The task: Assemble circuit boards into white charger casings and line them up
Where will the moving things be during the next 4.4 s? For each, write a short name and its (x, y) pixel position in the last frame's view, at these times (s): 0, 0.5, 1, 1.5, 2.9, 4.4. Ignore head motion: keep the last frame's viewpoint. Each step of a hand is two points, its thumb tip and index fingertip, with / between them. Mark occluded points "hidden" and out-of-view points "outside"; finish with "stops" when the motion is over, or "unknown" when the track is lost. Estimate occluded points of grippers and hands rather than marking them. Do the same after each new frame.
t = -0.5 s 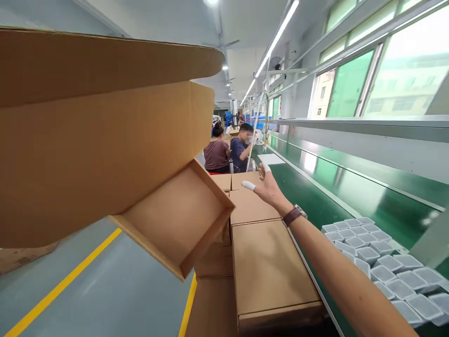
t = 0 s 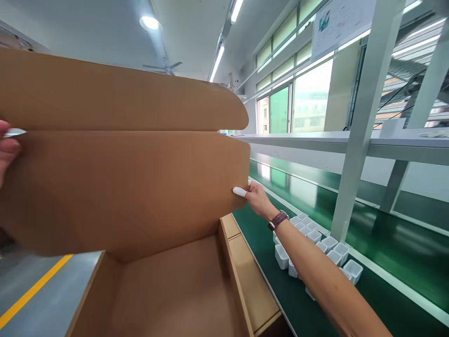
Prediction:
open cardboard box with lid: (158, 239) (240, 185) (269, 190) (266, 191) hidden hidden
circuit board with plug cap: hidden (379, 239) (379, 239) (379, 239) outside outside

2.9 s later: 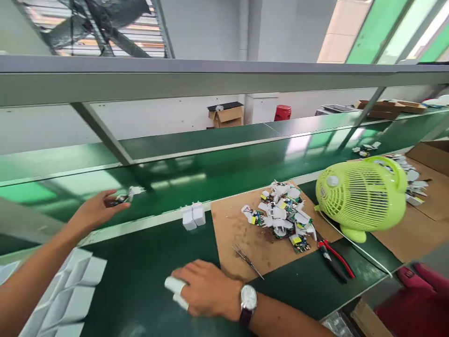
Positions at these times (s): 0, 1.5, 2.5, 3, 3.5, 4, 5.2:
white charger casing: hidden hidden (136, 299) (141, 298) outside (140, 298) (131, 290)
circuit board with plug cap: (123, 197) (165, 293) (124, 306) (127, 300) (126, 300) (127, 302) (104, 298)
right hand: (174, 299)/(172, 285) (179, 295)/(174, 278) (171, 301)/(140, 288) (171, 300)/(145, 281) (173, 297)/(147, 278) (172, 298)/(148, 277) (150, 301)/(123, 299)

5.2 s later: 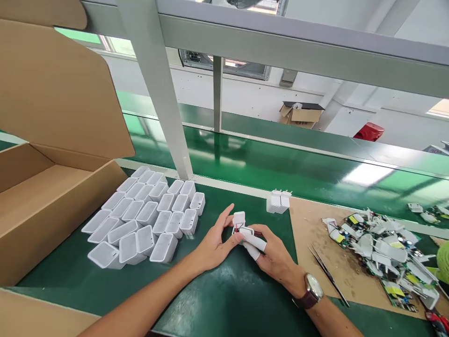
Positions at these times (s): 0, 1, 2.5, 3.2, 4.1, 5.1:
white charger casing: (239, 227) (233, 238) (248, 233) (247, 234) (262, 193) (270, 189)
circuit board with plug cap: (241, 224) (240, 232) (257, 217) hidden hidden hidden
left hand: (240, 234)/(234, 206) (240, 240)/(243, 223) (250, 250)/(249, 220) (245, 242)/(252, 235) (271, 203)/(267, 194) (282, 206)/(279, 171)
right hand: (250, 244)/(240, 232) (250, 245)/(243, 233) (254, 237)/(255, 226) (241, 247)/(250, 212) (283, 215)/(286, 194) (281, 204)/(291, 177)

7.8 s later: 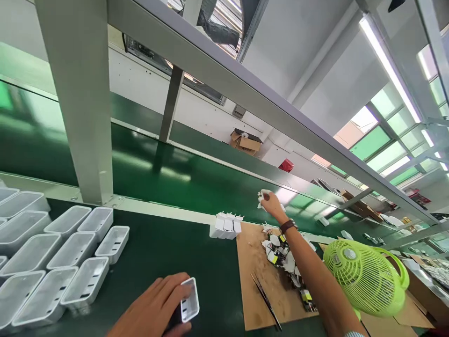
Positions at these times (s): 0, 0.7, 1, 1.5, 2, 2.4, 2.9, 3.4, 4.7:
white charger casing: (188, 300) (178, 279) (179, 278) (173, 284) (183, 287) (182, 285) (183, 285) (184, 285) (191, 286)
circuit board with plug cap: (262, 198) (207, 272) (207, 270) (212, 267) (222, 266) (207, 288) (207, 287) (207, 285) (196, 266)
left hand: (182, 315)/(192, 293) (179, 296)/(183, 254) (179, 297)/(183, 251) (180, 297)/(180, 247) (184, 308)/(189, 268) (183, 295)/(195, 260) (183, 293)/(197, 262) (185, 295)/(197, 262) (186, 301)/(181, 250)
right hand: (258, 195)/(257, 192) (215, 274)/(213, 251) (218, 280)/(211, 254) (222, 279)/(223, 253) (226, 285)/(237, 259) (216, 304)/(221, 276) (216, 302)/(218, 272) (217, 300)/(220, 270) (201, 299)/(191, 289)

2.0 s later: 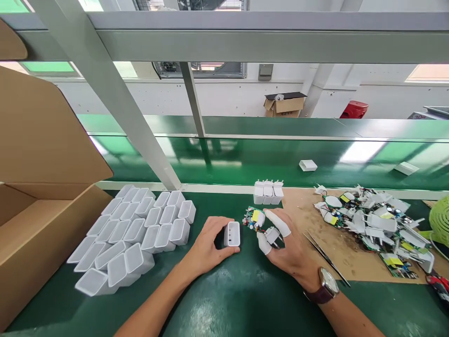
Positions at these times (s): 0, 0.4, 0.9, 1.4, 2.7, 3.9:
circuit board with plug cap: (255, 220) (244, 235) (244, 234) (244, 233) (237, 221) (242, 214)
left hand: (237, 248)/(235, 223) (233, 240)/(235, 217) (233, 239)/(237, 218) (236, 240)/(238, 218) (235, 243)/(222, 210) (242, 248)/(228, 217)
right hand: (264, 234)/(264, 213) (257, 247)/(249, 225) (258, 246)/(248, 223) (258, 244)/(249, 222) (247, 243)/(235, 236) (246, 235)/(240, 227)

